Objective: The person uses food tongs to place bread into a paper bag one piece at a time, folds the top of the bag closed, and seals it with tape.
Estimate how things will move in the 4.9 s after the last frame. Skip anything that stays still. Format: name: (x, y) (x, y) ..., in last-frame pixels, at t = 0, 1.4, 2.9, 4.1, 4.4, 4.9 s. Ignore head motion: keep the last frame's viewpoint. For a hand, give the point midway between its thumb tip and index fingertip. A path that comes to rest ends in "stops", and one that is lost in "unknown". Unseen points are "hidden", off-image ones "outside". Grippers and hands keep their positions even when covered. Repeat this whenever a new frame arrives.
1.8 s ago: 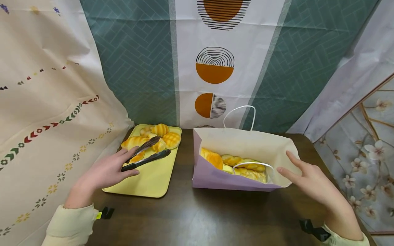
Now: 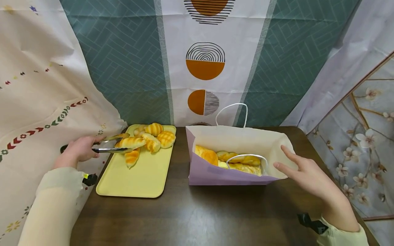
metal food tongs with black handles: (102, 146) (106, 141) (137, 133) (210, 141) (213, 142) (215, 139)
long striped bread roll: (131, 143) (132, 142) (168, 122) (245, 142) (247, 144) (246, 140)
left hand: (101, 145) (104, 138) (140, 131) (211, 139) (214, 141) (216, 137)

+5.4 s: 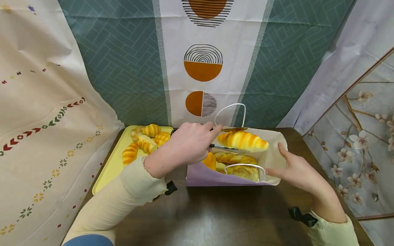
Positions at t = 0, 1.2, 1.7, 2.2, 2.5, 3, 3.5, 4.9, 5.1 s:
metal food tongs with black handles: (214, 140) (224, 146) (226, 147) (226, 148) (226, 148) (221, 142) (210, 142) (121, 170) (117, 174)
long striped bread roll: (243, 141) (244, 147) (246, 149) (241, 157) stops
left hand: (213, 136) (218, 142) (222, 144) (223, 145) (222, 143) (222, 141) (211, 142) (119, 171) (115, 175)

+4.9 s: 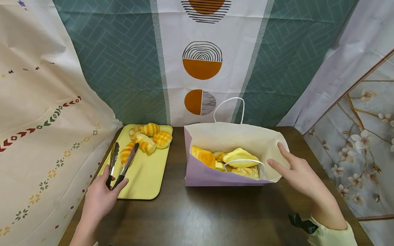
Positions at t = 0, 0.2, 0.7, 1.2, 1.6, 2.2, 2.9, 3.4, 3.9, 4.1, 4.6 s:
metal food tongs with black handles: (119, 171) (115, 175) (117, 178) (118, 177) (116, 176) (115, 170) (133, 158) (160, 151) (181, 146) (189, 146) (202, 149)
orange striped croissant: (127, 153) (127, 153) (127, 153) (127, 153) (128, 153) (126, 141) (158, 121) (197, 122) (221, 125) (229, 132) (243, 143)
left hand: (117, 172) (113, 175) (115, 178) (114, 178) (110, 176) (109, 171) (132, 159) (158, 153) (177, 148) (185, 150) (199, 153)

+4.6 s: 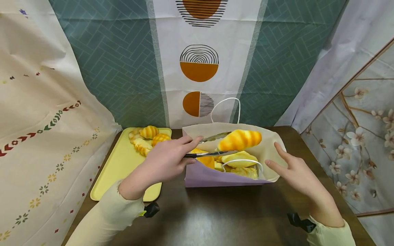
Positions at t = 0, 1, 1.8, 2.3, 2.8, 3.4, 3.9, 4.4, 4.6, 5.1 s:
metal food tongs with black handles: (200, 148) (211, 145) (219, 154) (216, 154) (217, 149) (198, 141) (152, 156) (139, 168) (136, 172) (138, 173)
orange striped croissant: (239, 141) (249, 146) (247, 164) stops
left hand: (197, 152) (212, 146) (221, 157) (219, 154) (218, 149) (194, 143) (149, 157) (135, 170) (134, 170) (140, 172)

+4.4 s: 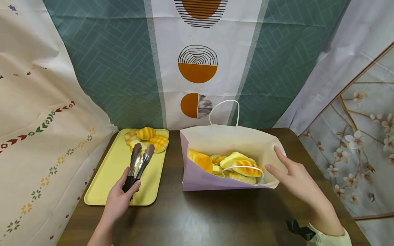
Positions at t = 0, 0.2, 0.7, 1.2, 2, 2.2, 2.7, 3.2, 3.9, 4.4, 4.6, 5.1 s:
metal food tongs with black handles: (135, 171) (133, 175) (134, 175) (132, 176) (137, 169) (137, 169) (137, 171) (137, 174) (134, 173) (133, 168) (133, 166) (137, 160)
pale ridged bread piece: (135, 143) (135, 143) (135, 143) (135, 143) (135, 143) (135, 143) (135, 143) (135, 143) (141, 144) (139, 136) (140, 132) (148, 118)
left hand: (131, 173) (130, 173) (136, 175) (134, 174) (139, 169) (139, 168) (139, 168) (139, 171) (137, 172) (135, 168) (135, 165) (139, 160)

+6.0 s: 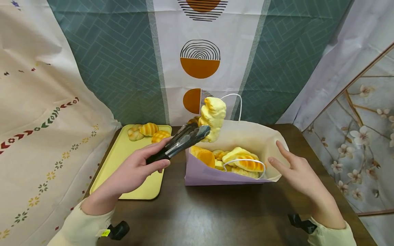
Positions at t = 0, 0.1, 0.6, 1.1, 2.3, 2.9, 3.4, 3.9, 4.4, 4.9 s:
metal food tongs with black handles: (172, 147) (175, 148) (186, 143) (188, 145) (164, 146) (148, 152) (143, 158) (144, 156) (148, 155) (148, 155)
pale ridged bread piece: (212, 119) (218, 121) (225, 127) (222, 137) (220, 162) stops
left hand: (167, 150) (170, 149) (179, 147) (181, 148) (162, 146) (145, 152) (140, 161) (139, 159) (142, 158) (143, 156)

